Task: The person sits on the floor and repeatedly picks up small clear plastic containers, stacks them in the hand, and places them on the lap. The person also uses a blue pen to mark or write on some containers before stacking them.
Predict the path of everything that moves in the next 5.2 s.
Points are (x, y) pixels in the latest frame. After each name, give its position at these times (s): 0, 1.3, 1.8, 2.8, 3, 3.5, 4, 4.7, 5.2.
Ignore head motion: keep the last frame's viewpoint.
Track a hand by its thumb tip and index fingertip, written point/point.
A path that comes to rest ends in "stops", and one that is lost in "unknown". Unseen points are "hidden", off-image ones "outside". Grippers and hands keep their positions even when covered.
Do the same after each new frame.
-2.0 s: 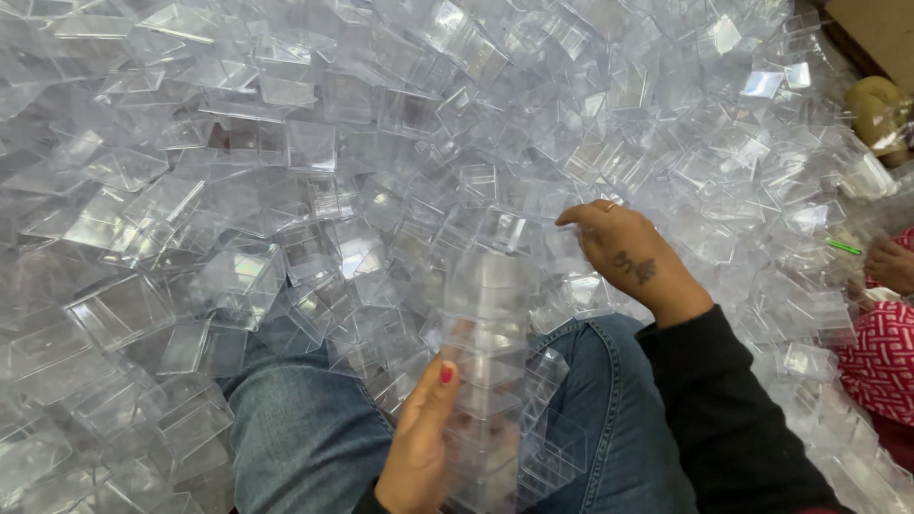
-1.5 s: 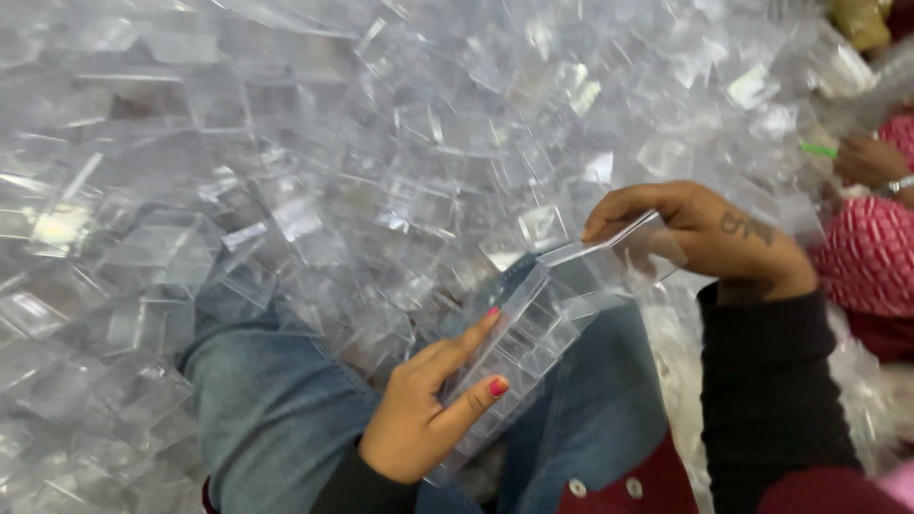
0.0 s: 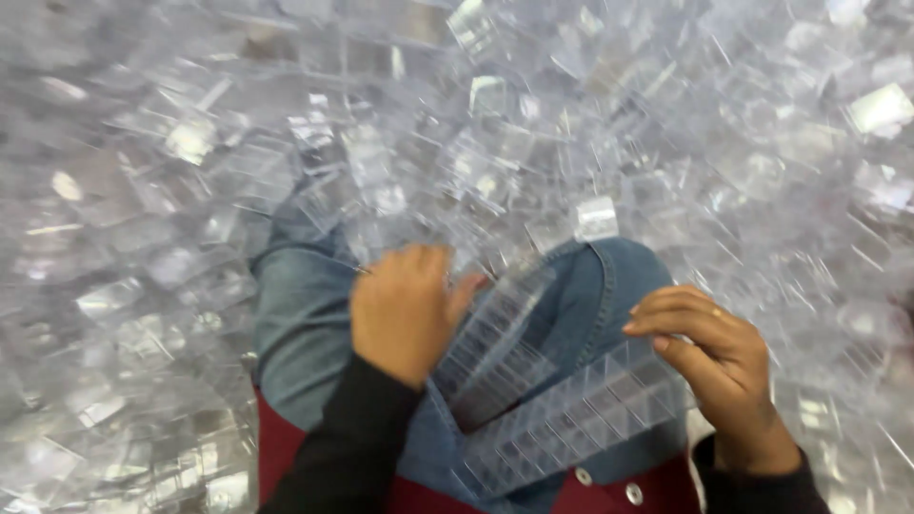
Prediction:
long stack of clear plastic containers: (576, 418) hidden hidden hidden hidden (592, 307) stops
long stack of clear plastic containers: hidden (505, 255) (478, 243) (418, 218) (425, 216) (433, 212) (400, 201) (389, 166) (433, 182)
left hand: (482, 281)/(440, 262) (511, 254)/(481, 185) (482, 271)/(456, 196) (431, 197)/(422, 174) (418, 182)/(425, 173) (451, 198)/(430, 176) (350, 168)/(370, 145) (369, 166)/(379, 150) (470, 223)/(412, 141)
right hand: (658, 333)/(637, 318) (500, 233)/(487, 223) (463, 218)/(460, 214) (407, 11)/outside (401, 0)/outside (447, 128)/(409, 52) (376, 70)/(314, 37) (415, 130)/(426, 111) (446, 173)/(456, 157)

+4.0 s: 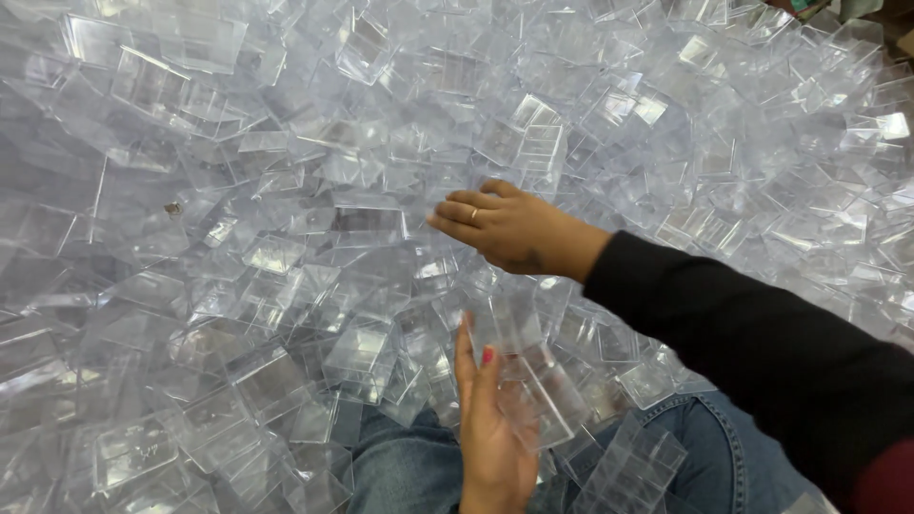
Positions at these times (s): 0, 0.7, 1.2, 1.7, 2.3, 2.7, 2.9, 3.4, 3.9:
long stack of clear plastic containers: (534, 385) (521, 349) (593, 376) (554, 375) (607, 369) (562, 349) (580, 313) (691, 374) outside
left hand: (487, 357)/(481, 316) (507, 353)/(493, 322) (636, 419)/(546, 322) (576, 362)/(509, 302) (638, 419)/(565, 321) (597, 376)/(523, 303) (609, 386)/(533, 307) (651, 447)/(547, 332) (679, 513)/(647, 455)
right hand: (487, 242)/(432, 218) (546, 308)/(547, 283) (611, 369)/(593, 336) (586, 211)/(562, 168) (590, 275)/(573, 291) (565, 178)/(556, 169) (588, 205)/(570, 203) (698, 264)/(688, 263) (800, 474)/(755, 443)

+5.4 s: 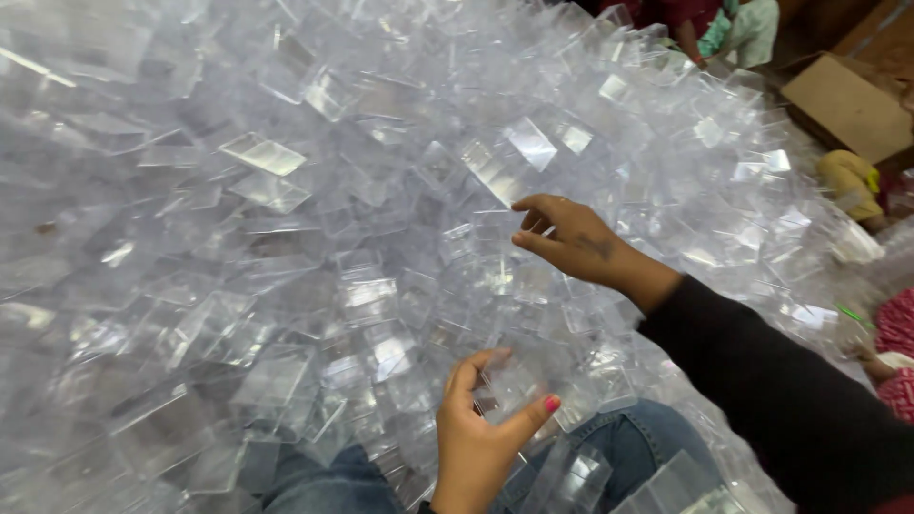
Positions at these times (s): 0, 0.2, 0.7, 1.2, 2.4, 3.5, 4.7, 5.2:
stack of clear plastic containers: (511, 388) (485, 384) (490, 374) (544, 389) hidden hidden hidden hidden
left hand: (552, 401)/(503, 349) (523, 378)/(463, 334) (522, 382)/(475, 339) (564, 446)/(517, 351) unknown
right hand: (518, 249)/(517, 216) (496, 271)/(488, 215) (503, 307)/(488, 223) (626, 411)/(606, 338) outside outside outside outside

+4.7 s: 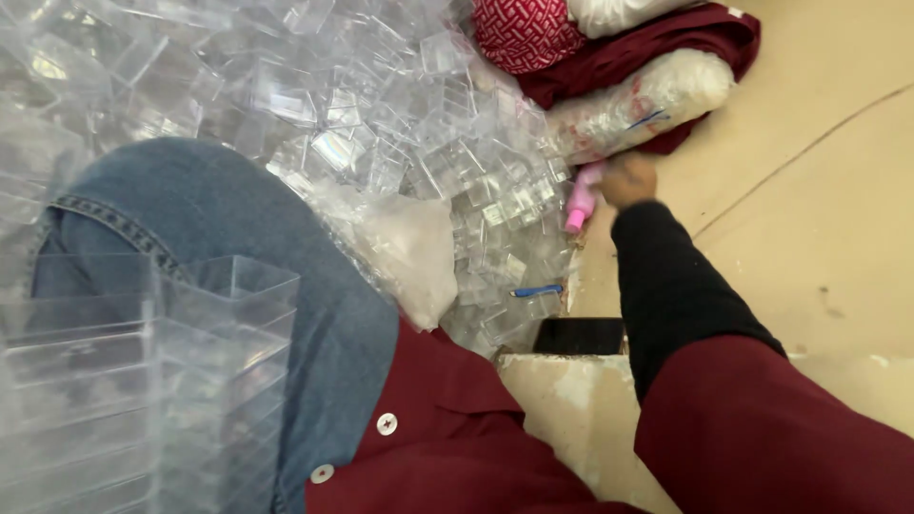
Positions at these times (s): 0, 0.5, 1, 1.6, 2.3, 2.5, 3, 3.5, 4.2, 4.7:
right hand: (564, 182)/(593, 164) (566, 247)/(594, 231) (531, 279)/(552, 237) outside outside outside outside outside unknown

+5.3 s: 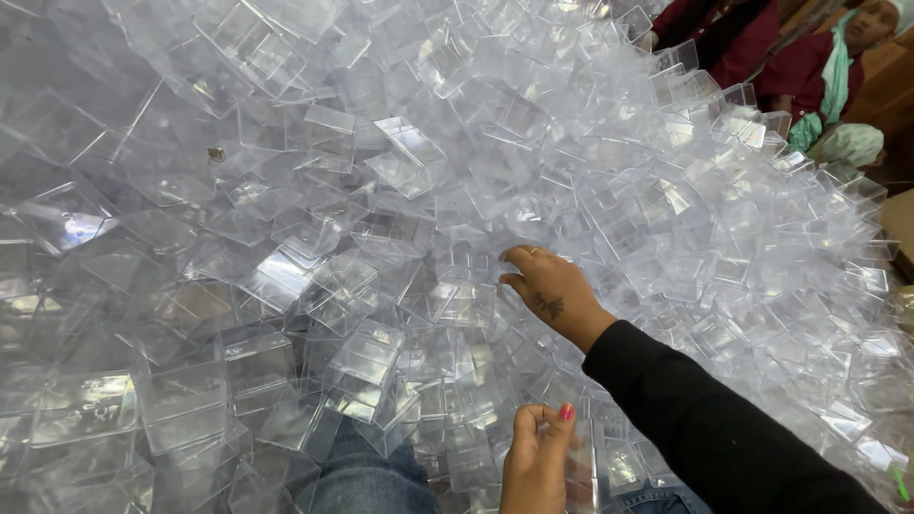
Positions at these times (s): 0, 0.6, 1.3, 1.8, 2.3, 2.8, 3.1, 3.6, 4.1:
stack of clear plastic containers: (574, 464) (586, 461) (568, 429) (567, 428) (570, 421) (543, 405) (579, 486) outside outside
short stack of clear plastic containers: hidden hidden (628, 212) (628, 212) (602, 205) (654, 246) (825, 440) outside outside
left hand: (563, 407)/(561, 423) (598, 424)/(550, 388) (568, 406)/(536, 359) (566, 407)/(542, 362) (569, 405)/(546, 365) (540, 382)/(517, 345) (487, 356)/(463, 317) outside/(629, 499) outside
right hand: (507, 276)/(509, 259) (599, 395)/(586, 395) (638, 248)/(622, 229) (627, 242)/(629, 242) (625, 225)/(598, 202) (693, 263)/(669, 239) (805, 407)/(761, 377) outside outside

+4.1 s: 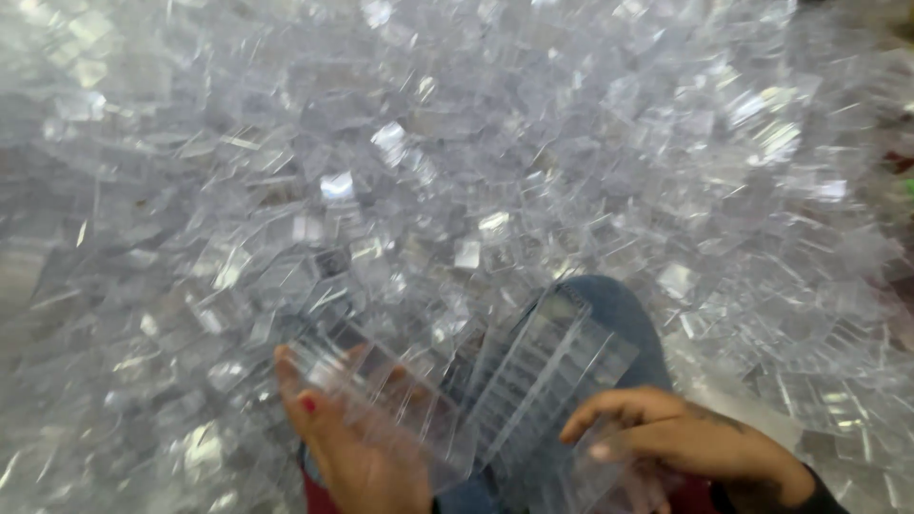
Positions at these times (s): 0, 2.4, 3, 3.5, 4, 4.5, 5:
stack of clear plastic containers: (383, 404) hidden (437, 454) (511, 433) (502, 433) (511, 428) (509, 427)
blue pen: hidden hidden outside (876, 500) (790, 356) (777, 355) (756, 354)
right hand: (590, 442)/(569, 429) outside outside outside (789, 353)/(787, 335) (767, 353)/(768, 339) (744, 349)/(745, 335)

